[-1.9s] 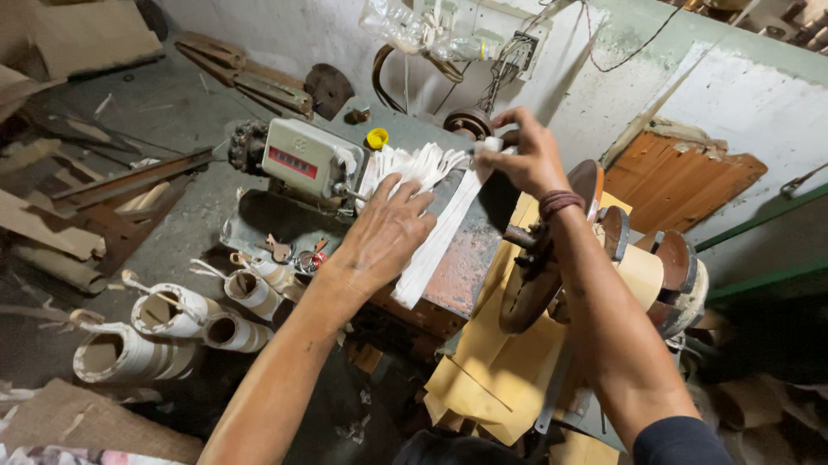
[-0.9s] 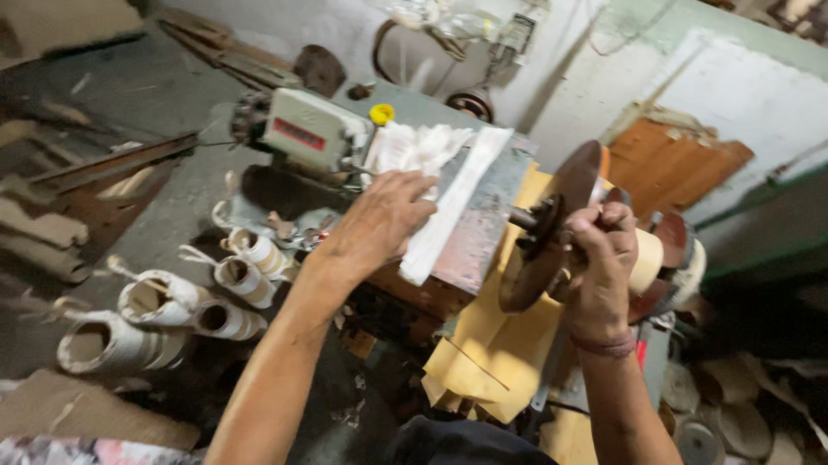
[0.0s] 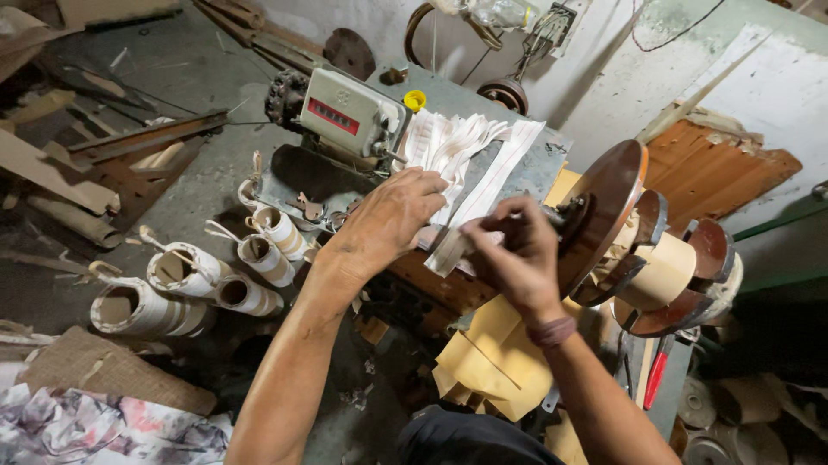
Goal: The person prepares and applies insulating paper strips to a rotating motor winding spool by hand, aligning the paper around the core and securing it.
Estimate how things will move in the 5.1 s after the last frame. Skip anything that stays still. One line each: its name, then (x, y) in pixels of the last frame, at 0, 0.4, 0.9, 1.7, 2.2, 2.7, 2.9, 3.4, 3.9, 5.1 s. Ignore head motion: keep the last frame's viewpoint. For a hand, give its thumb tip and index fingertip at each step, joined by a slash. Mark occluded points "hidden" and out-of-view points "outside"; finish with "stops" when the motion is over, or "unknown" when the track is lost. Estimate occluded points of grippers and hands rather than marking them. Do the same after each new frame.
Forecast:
white cloth tape strip: (485, 194) (491, 172) (495, 169) (608, 311) (630, 386) (658, 333) (652, 336) (628, 342) (648, 316) (642, 293)
left hand: (423, 227)/(442, 203) (454, 222)/(476, 195) (475, 232)/(480, 202) (519, 332)/(528, 298) (622, 400)/(628, 403) (599, 312)/(603, 304) (596, 302)/(610, 284) (564, 301)/(593, 256) (586, 279)/(609, 240) (581, 294)/(614, 254)
right hand: (471, 230)/(493, 218) (518, 210)/(535, 201) (505, 213)/(526, 200) (575, 383)/(605, 370) (626, 402)/(655, 393) (703, 359)/(734, 361) (697, 368)/(726, 364) (674, 374)/(700, 365) (694, 363)/(722, 361) (693, 342)/(721, 346)

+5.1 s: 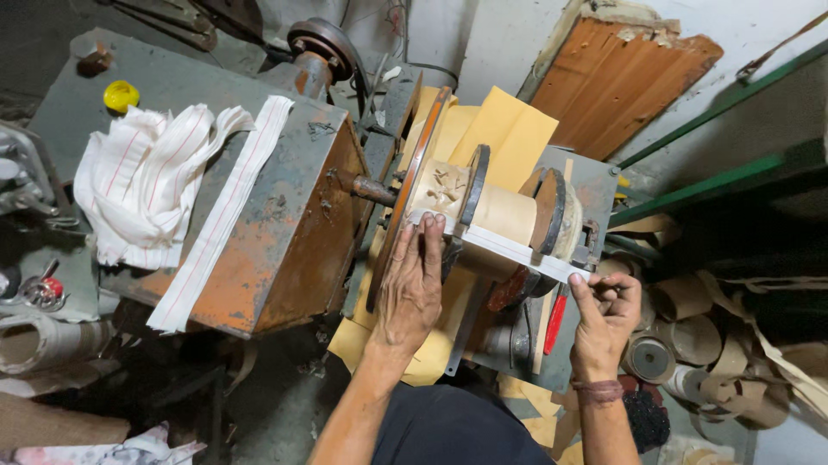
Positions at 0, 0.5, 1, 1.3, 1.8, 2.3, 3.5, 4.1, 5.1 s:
white cloth tape strip: (499, 245) (499, 248) (498, 245) (502, 241) (528, 249) (483, 241) (476, 241) stops
paper-wrapped winding spool with discs: (484, 217) (484, 217) (484, 217) (484, 217) (484, 217) (484, 217) (473, 198) (474, 223) (484, 215)
left hand: (425, 266)/(430, 219) (416, 268)/(422, 217) (442, 243)/(447, 156) (426, 209)/(445, 133) (502, 269)/(520, 227) (502, 272)/(518, 232) (411, 223)/(391, 172) (394, 220)/(371, 183) (402, 257)/(378, 222)
right hand: (578, 281)/(608, 280) (579, 279)/(607, 279) (571, 278)/(597, 275) (580, 278)/(604, 277) (590, 282)/(619, 283) (587, 266)/(629, 264) (573, 253)/(592, 242) (522, 217)/(526, 199) (640, 325)/(659, 293)

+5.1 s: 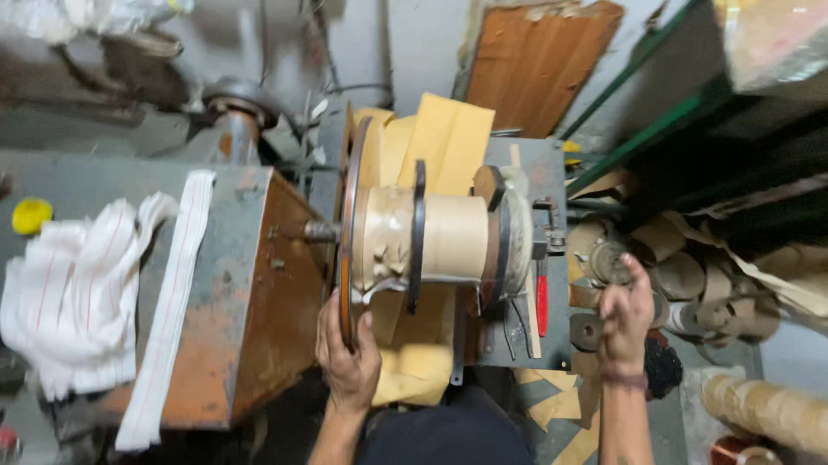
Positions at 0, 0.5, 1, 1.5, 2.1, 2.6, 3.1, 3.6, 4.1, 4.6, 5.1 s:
paper-wrapped winding spool with discs: (435, 235) (422, 246) (415, 240) (429, 246) (412, 258) (419, 251) (452, 234) (428, 247) (423, 250) (415, 251) (422, 250)
left hand: (368, 302)/(333, 276) (352, 285)/(325, 241) (352, 291)/(322, 247) (344, 301)/(301, 268) (325, 317)/(288, 290) (328, 313)/(290, 286) (372, 278)/(349, 240) (359, 290)/(330, 253) (360, 299)/(334, 253) (351, 305)/(334, 254) (350, 303)/(331, 254)
right hand: (610, 290)/(619, 253) (396, 355)/(485, 264) (381, 339)/(458, 261) (528, 249)/(546, 231) (470, 216)/(487, 191) (468, 215)/(486, 191) (594, 328)/(608, 280) (388, 334)/(471, 254) (396, 337)/(449, 250) (383, 310)/(381, 298) (399, 352)/(425, 286)

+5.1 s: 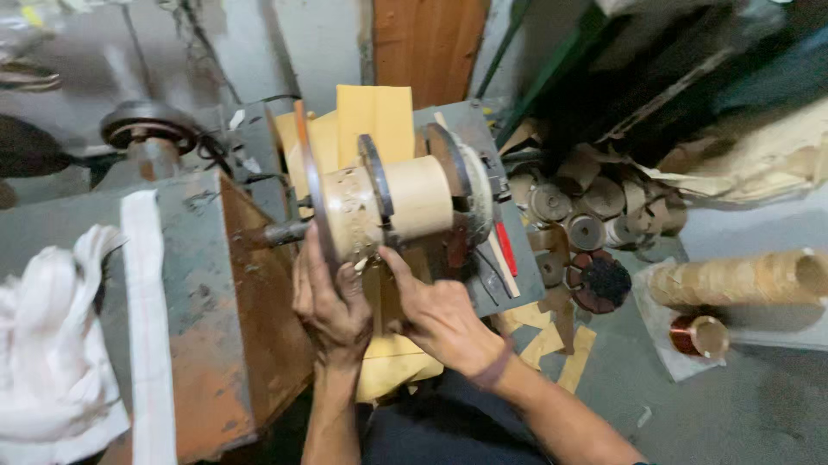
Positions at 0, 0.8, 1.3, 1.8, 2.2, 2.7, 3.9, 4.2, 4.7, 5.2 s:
white cloth tape strip: (150, 333) (150, 333) (150, 333) (159, 309) (149, 338) (142, 196) (436, 214) (424, 210) stops
left hand: (349, 260)/(315, 223) (364, 250)/(329, 215) (251, 437)/(223, 429) outside outside outside (376, 241)/(370, 217) (360, 232)/(347, 214) (382, 277)/(373, 227) (375, 273)/(365, 218)
right hand: (402, 312)/(409, 241) (523, 265)/(510, 226) (454, 258)/(456, 212) (189, 450)/(161, 441) (210, 431)/(190, 399) (160, 212)/(184, 173) (499, 197)/(517, 186) (488, 200)/(507, 187) (501, 201)/(520, 190) (498, 203)/(517, 193)

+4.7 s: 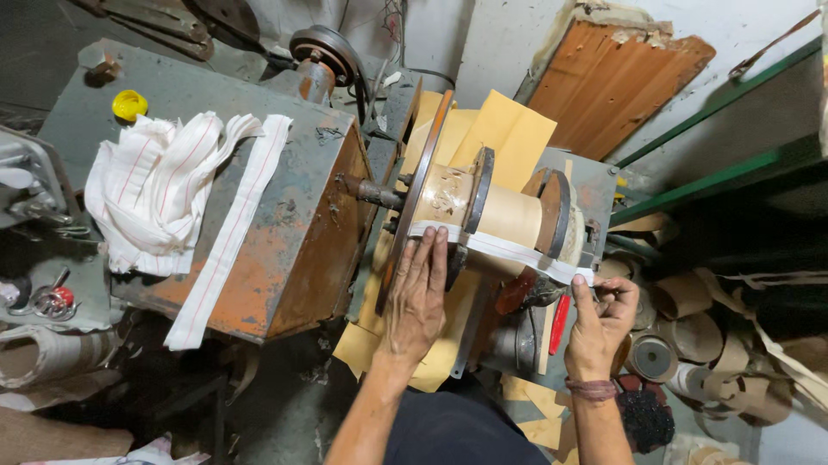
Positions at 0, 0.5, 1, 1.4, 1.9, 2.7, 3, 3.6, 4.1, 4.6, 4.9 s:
white cloth tape strip: (502, 249) (498, 251) (501, 252) (504, 247) (484, 245) (527, 244) (520, 242) (515, 257) stops
paper-wrapped winding spool with discs: (492, 220) (492, 220) (492, 220) (492, 220) (492, 220) (492, 220) (492, 220) (492, 220) (504, 226) (526, 223) (475, 220)
left hand: (424, 284)/(442, 238) (420, 277)/(439, 227) (462, 282)/(477, 229) (504, 278)/(528, 234) (511, 281)/(525, 238) (495, 255)/(500, 207) (533, 291)/(557, 243) (431, 238)/(425, 199) (428, 213)/(416, 169) (454, 198)/(451, 149) (405, 217)/(391, 180)
right hand: (578, 283)/(605, 284) (574, 283)/(600, 286) (580, 285)/(607, 286) (587, 282)/(613, 284) (652, 241)/(686, 250) (687, 336)/(713, 341) (691, 354)/(715, 358) (544, 242)/(574, 221) (514, 226)/(533, 211) (552, 229)/(565, 214) (578, 244)/(591, 223)

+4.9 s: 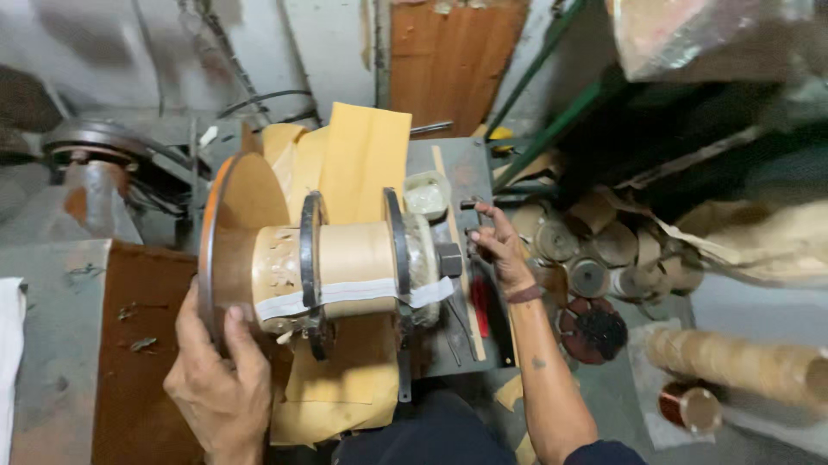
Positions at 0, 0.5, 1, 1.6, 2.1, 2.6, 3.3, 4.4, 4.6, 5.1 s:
paper-wrapped winding spool with discs: (336, 269) (368, 251) (368, 266) (361, 275) (362, 268) (376, 248) (349, 271) (345, 275) stops
left hand: (238, 309)/(204, 276) (289, 315)/(249, 286) (263, 316)/(220, 299) (257, 328)/(233, 318) (260, 323)/(227, 312) (282, 292)/(251, 266) (267, 312)/(232, 267) stops
right hand: (470, 233)/(476, 207) (499, 272)/(511, 243) (439, 232)/(445, 188) (426, 236)/(436, 194) (427, 235)/(431, 199) (473, 221)/(479, 185) (339, 410)/(408, 288) (312, 386)/(377, 283) (315, 391)/(377, 287) (336, 371)/(423, 293)

